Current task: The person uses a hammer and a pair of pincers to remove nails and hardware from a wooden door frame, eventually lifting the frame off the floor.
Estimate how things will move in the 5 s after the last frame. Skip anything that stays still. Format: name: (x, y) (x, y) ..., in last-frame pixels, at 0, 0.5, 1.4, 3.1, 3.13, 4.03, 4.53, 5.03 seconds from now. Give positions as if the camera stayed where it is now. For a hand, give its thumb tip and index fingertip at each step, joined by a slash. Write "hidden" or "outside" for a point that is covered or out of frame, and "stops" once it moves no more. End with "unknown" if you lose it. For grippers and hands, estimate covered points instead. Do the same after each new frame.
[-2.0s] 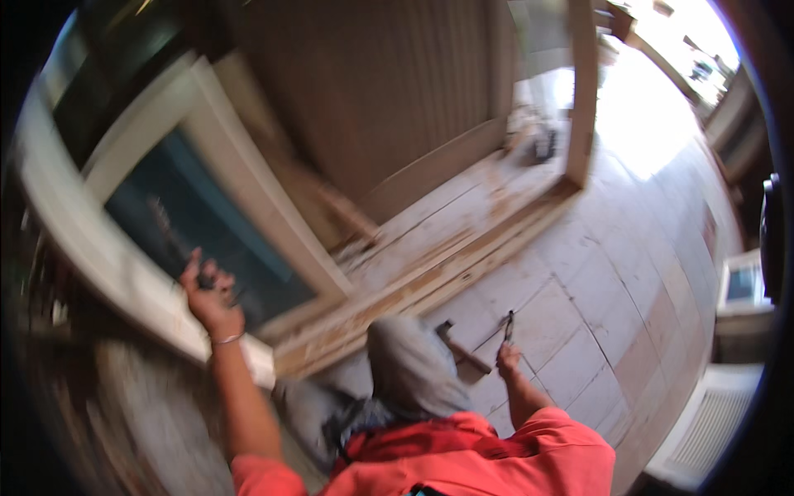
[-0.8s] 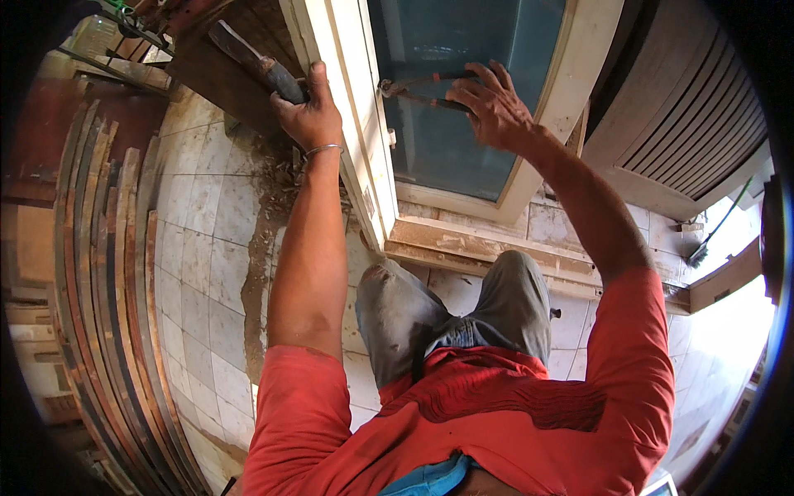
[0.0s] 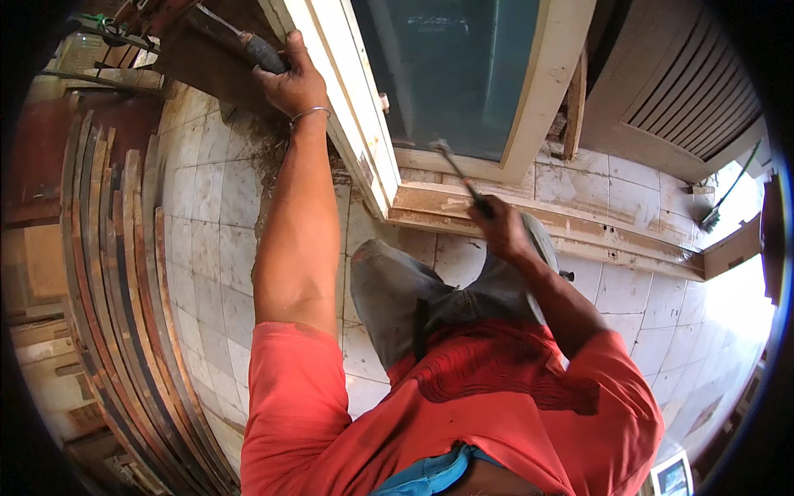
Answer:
chisel with dark handle: (247, 42) (260, 51) (379, 180) (388, 182) (389, 182) (389, 178) (383, 181) (385, 183)
metal pincers: (463, 179) (600, 317) (600, 335) stops
claw hammer with wooden handle: (566, 277) (566, 277) (573, 247) (415, 156) (425, 157) (566, 167) (462, 175) (417, 144)
left hand: (299, 35)/(274, 60) (297, 63)/(275, 78) (392, 202)/(383, 207) (398, 204)/(388, 211) (398, 204)/(388, 211) (394, 186)/(401, 208) (390, 198)/(388, 211) (389, 201)/(387, 214)
right hand: (473, 213)/(477, 207) (589, 315)/(595, 323) (564, 271)/(572, 266) (421, 190)/(436, 192) (423, 191)/(436, 191) (561, 193)/(563, 212) (468, 205)/(479, 216) (421, 187)/(433, 188)

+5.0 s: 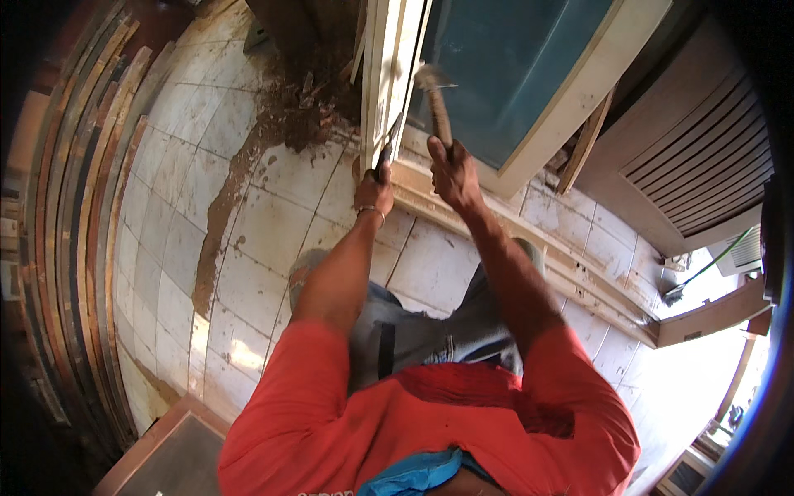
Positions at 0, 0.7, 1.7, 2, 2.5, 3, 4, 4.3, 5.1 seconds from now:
chisel with dark handle: (387, 146) (388, 148) (390, 150) (386, 157) (383, 158) (401, 157) (383, 155) (400, 161) (393, 155)
claw hammer with wooden handle: (439, 112) (589, 229) (438, 135) (469, 130) (442, 121) (570, 233) hidden hidden hidden
left hand: (387, 163)/(377, 179) (389, 160)/(381, 182) (398, 151)/(389, 172) (389, 164)/(378, 185) (386, 166)/(375, 189) (407, 161)/(407, 193) (385, 162)/(380, 193) (410, 164)/(408, 192) (401, 151)/(395, 178)
right hand: (432, 149)/(439, 160) (581, 249)/(575, 265) (438, 169)/(444, 190) (468, 165)/(472, 184) (432, 157)/(438, 171) (553, 257)/(561, 265) (588, 98)/(607, 87) (579, 66)/(600, 62) (573, 64)/(606, 60)

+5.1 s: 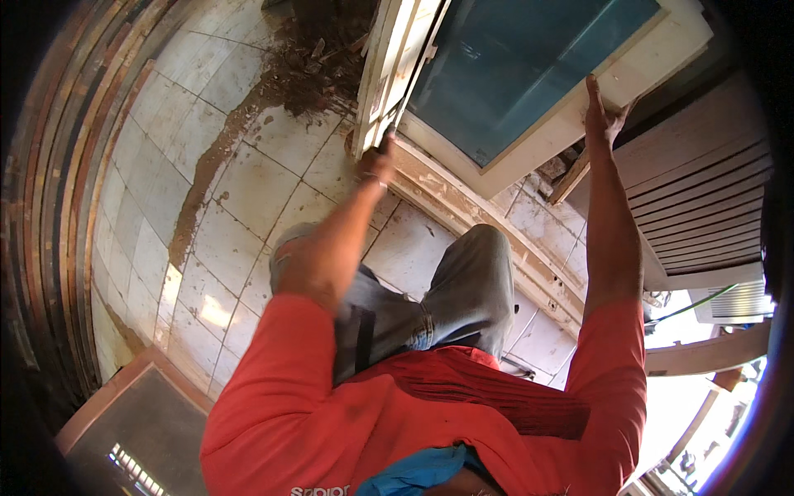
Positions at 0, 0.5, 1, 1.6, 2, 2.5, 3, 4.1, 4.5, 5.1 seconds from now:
chisel with dark handle: (388, 134) (442, 177) outside hidden hidden hidden hidden hidden hidden hidden
metal pincers: (519, 370) (519, 370) (519, 370) (527, 358) (486, 195) (432, 128) (426, 127) (409, 146) (380, 176) (509, 334)
left hand: (397, 131)/(387, 157) (430, 186)/(429, 208) outside outside outside outside outside outside outside outside
right hand: (591, 80)/(625, 84) (591, 77)/(621, 81) (509, 340)/(524, 348) (511, 359)/(510, 360) (486, 229)/(488, 213) (450, 158)/(440, 141) (439, 154)/(438, 136) (406, 162)/(400, 173) (367, 182)/(358, 185) (498, 349)/(496, 353)

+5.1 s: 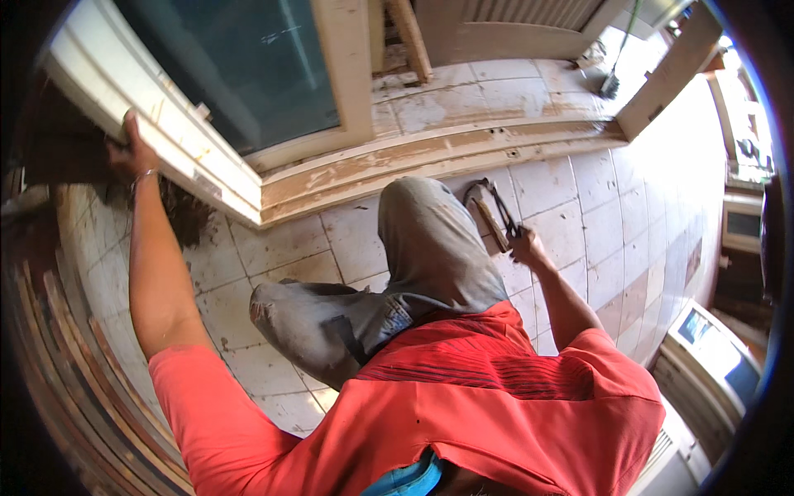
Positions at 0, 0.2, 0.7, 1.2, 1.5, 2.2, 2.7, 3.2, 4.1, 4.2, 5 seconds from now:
chisel with dark handle: hidden hidden hidden (243, 290) (411, 362) (353, 313) (637, 254) (641, 202) (665, 140) (675, 154) (615, 122)
metal pincers: (502, 212) (513, 259) (518, 278) stops
claw hammer with wooden handle: (486, 216) (486, 216) (486, 216) (486, 216) (486, 216) (486, 216) (486, 216) (486, 216) (486, 216) (486, 216) (559, 190)
left hand: (134, 111)/(119, 129) (126, 114)/(117, 130) (127, 124)/(111, 143) (250, 302)/(261, 306) (415, 385)/(411, 397) (361, 328)/(352, 339) (644, 273)/(621, 283) (645, 223)/(631, 230) (671, 156)/(667, 168) (681, 169)/(679, 180) (620, 140)/(616, 144)
right hand: (507, 231)/(510, 234) (512, 272)/(513, 266) (528, 259)/(546, 253) (494, 253)/(492, 237) (551, 349)/(552, 342) (614, 374)/(605, 369) (654, 328)/(647, 328) (643, 334)/(635, 338) (686, 219)/(677, 223) (675, 216)/(667, 218) (569, 176)/(567, 168)

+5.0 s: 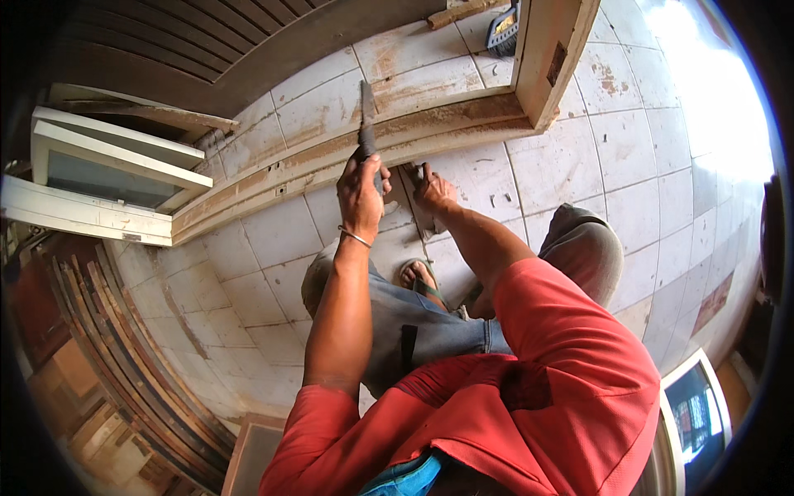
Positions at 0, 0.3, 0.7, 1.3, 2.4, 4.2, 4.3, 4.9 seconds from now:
chisel with dark handle: (366, 128) (423, 97) (504, 87) (527, 92) stops
claw hammer with wooden handle: (428, 202) (463, 217) (569, 176) (606, 129) (580, 97) (585, 100) (583, 99) (592, 95)
left hand: (373, 158)/(381, 163) (434, 119)/(437, 127) (508, 109)/(509, 108) (534, 121)/(526, 102) (536, 117)/(529, 123) (532, 129)/(529, 127) (531, 129)/(529, 127) (536, 126)/(538, 128)
right hand: (416, 190)/(426, 176) (453, 220)/(461, 219) (584, 237)/(577, 191) (591, 182)/(601, 172) (587, 127)/(583, 141) (583, 130)/(580, 149) stops

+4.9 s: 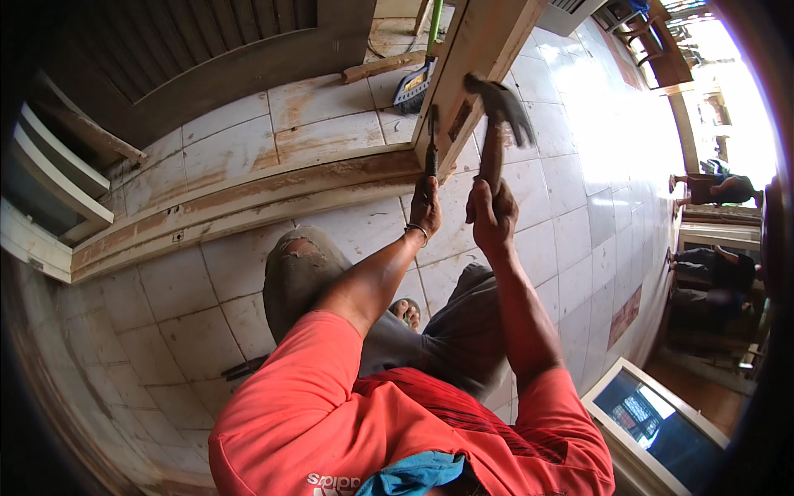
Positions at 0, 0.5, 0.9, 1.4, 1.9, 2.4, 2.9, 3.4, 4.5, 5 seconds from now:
chisel with dark handle: (432, 145) (435, 146) (435, 148) (434, 151) (398, 140) (445, 143) (444, 55) (201, 271) (237, 338) (209, 189)
claw hammer with wooden handle: (494, 143) (488, 123) (471, 135) (539, 57) (533, 38) (526, 36) (512, 41) (483, 218) (453, 223) (453, 223)
left hand: (433, 179)/(435, 181) (439, 176)/(446, 187) (442, 178)/(445, 182) (452, 185)/(428, 168) (388, 171)/(385, 152) (473, 169)/(458, 173) (455, 94)/(444, 102) (220, 291)/(217, 299) (240, 351)/(236, 344) (206, 212)/(203, 199)
right hand: (481, 183)/(475, 193) (471, 164)/(465, 174) (463, 173)/(464, 180) (508, 77)/(537, 61) (486, 50)/(510, 58) (484, 49)/(510, 64) (481, 44)/(505, 62) (475, 244)/(479, 251) (500, 232)/(501, 232) (333, 190)/(354, 148)

